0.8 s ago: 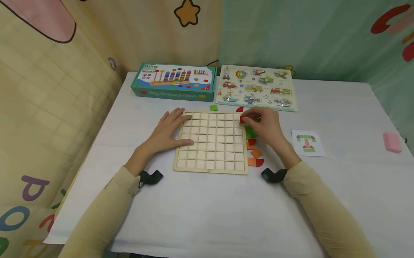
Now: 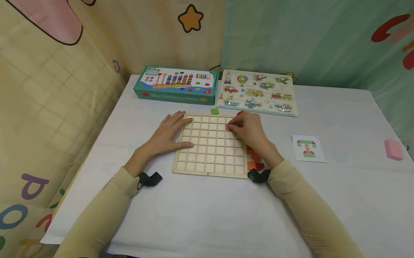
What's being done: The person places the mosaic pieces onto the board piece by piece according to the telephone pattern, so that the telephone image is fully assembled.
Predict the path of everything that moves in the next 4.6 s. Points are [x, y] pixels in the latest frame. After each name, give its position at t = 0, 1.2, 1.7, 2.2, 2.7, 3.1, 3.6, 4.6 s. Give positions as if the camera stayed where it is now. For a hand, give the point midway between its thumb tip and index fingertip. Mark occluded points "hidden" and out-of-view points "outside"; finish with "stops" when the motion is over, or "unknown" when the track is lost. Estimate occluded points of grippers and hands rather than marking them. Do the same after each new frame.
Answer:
red quarter-circle tile: [240, 113] hidden [247, 117] [248, 119] [248, 120] [250, 119] [249, 121] [196, 126]
right hand: [228, 125] [245, 119] [246, 117] [246, 120] [247, 120] [248, 120] [246, 120] [194, 122]

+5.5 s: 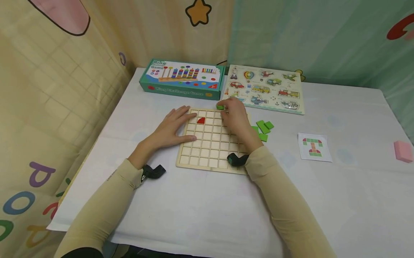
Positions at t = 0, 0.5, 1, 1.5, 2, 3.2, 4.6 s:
green square tile: [221, 107] [219, 109] [216, 106] [214, 107] [212, 106] [208, 120] [209, 121]
right hand: [218, 108] [214, 110] [213, 107] [213, 106] [211, 105] [207, 120] [231, 118]

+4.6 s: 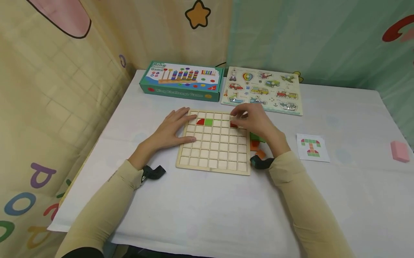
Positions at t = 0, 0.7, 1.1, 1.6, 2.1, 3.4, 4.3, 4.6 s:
green square tile: hidden [266, 126] [257, 118] [240, 127] [233, 129] stops
right hand: [231, 119] [264, 126] [254, 118] [235, 126] [229, 129] [248, 121] [254, 127] [253, 129]

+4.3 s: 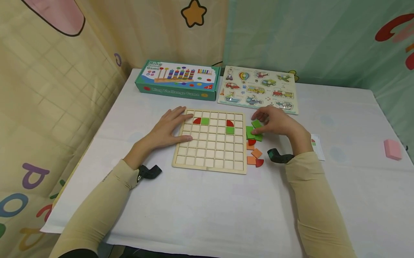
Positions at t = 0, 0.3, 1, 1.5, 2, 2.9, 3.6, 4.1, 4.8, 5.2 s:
green square tile: [256, 124] [256, 124] [251, 125] [233, 120] [223, 122] [223, 123] [227, 125] stops
right hand: [251, 127] [250, 128] [249, 124] [234, 118] [222, 118] [221, 122] [245, 114] [254, 125] [254, 124] [256, 119]

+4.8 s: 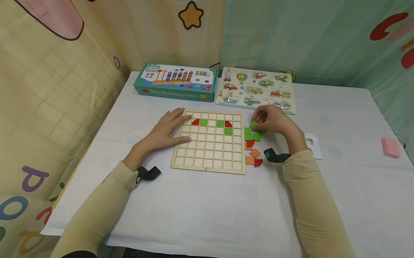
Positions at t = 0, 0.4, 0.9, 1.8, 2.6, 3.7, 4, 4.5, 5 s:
green square tile: [254, 125] [255, 120] [242, 119] [219, 125] stops
green square tile: [260, 131] [260, 131] [260, 131] [260, 131] [260, 131] [260, 131] [263, 130] [264, 130] [244, 120]
right hand: [252, 125] [253, 120] [240, 116] [219, 123] [218, 126] [246, 118] [261, 127] [263, 129] [244, 116]

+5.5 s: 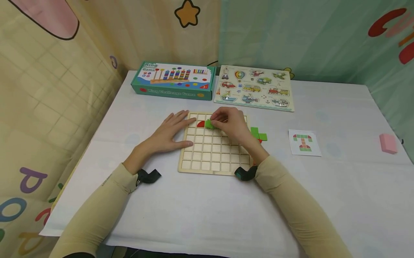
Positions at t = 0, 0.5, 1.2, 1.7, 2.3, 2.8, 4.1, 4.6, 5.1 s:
green square tile: [210, 125] [200, 129] stops
right hand: [210, 121] [200, 129] [195, 131] [194, 132] [196, 131] [198, 132] [195, 131] [233, 123] [254, 132]

